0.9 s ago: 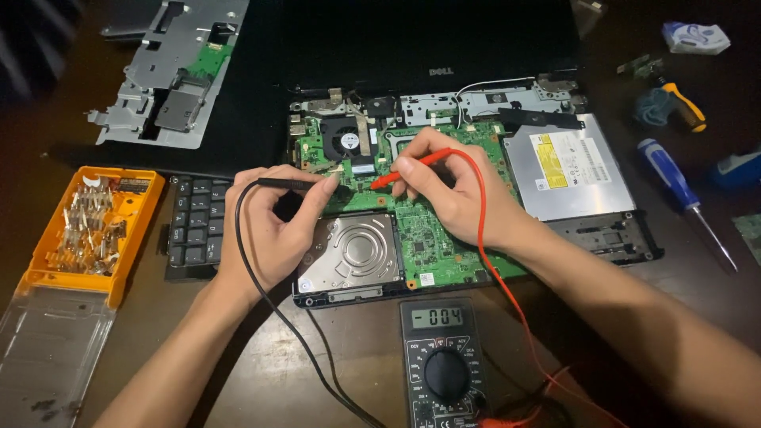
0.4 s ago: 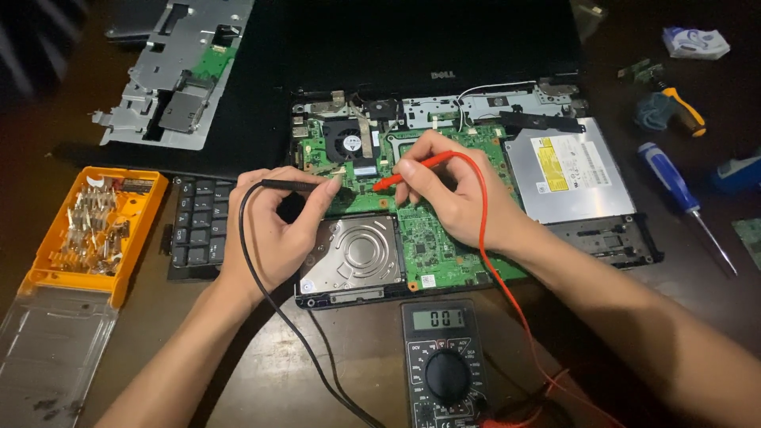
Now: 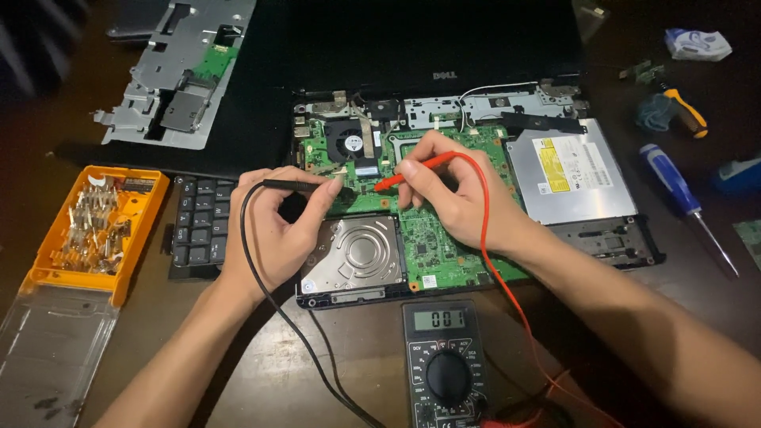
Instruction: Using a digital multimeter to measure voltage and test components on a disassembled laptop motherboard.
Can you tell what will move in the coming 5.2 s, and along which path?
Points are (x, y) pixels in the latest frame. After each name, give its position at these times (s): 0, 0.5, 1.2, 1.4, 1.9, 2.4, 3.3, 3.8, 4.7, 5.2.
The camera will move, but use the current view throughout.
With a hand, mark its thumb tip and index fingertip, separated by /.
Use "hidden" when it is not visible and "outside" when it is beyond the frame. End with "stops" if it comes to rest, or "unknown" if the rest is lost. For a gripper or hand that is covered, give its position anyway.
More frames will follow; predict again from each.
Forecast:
black multimeter probe: (296, 185) (281, 178) (293, 180) (294, 181) (298, 184) (298, 184) (282, 179) stops
red multimeter probe: (410, 172) (400, 172) (399, 178) (398, 178) (398, 179) (398, 179) (389, 185) (388, 187) (385, 193) (386, 193)
left hand: (336, 180)/(335, 188) (322, 164)/(324, 180) (330, 173)/(334, 182) (332, 171)/(332, 180) (335, 174)/(330, 181) (331, 173)/(330, 182) (316, 164)/(315, 174) stops
right hand: (403, 164)/(401, 184) (396, 167)/(389, 175) (391, 175)/(383, 183) (391, 175)/(383, 183) (392, 176)/(383, 187) (394, 178)/(384, 188) (385, 190)/(365, 185) (385, 190)/(368, 182) (382, 197)/(365, 191) (382, 197)/(365, 192)

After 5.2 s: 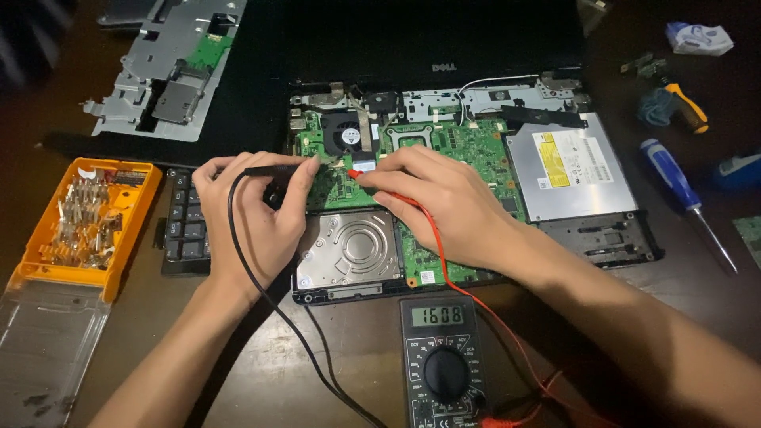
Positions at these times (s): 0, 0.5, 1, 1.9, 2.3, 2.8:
black multimeter probe: (278, 171) (270, 170) (254, 166) (260, 163) stops
red multimeter probe: (384, 187) (383, 189) (372, 197) stops
left hand: (313, 160)/(310, 166) (305, 156)/(303, 171) (291, 147)/(290, 178) (299, 148)/(297, 168) (300, 146)/(298, 172) (302, 159)/(296, 172)
right hand: (379, 191)/(362, 185) (375, 196)/(359, 186) (371, 205)/(356, 195) stops

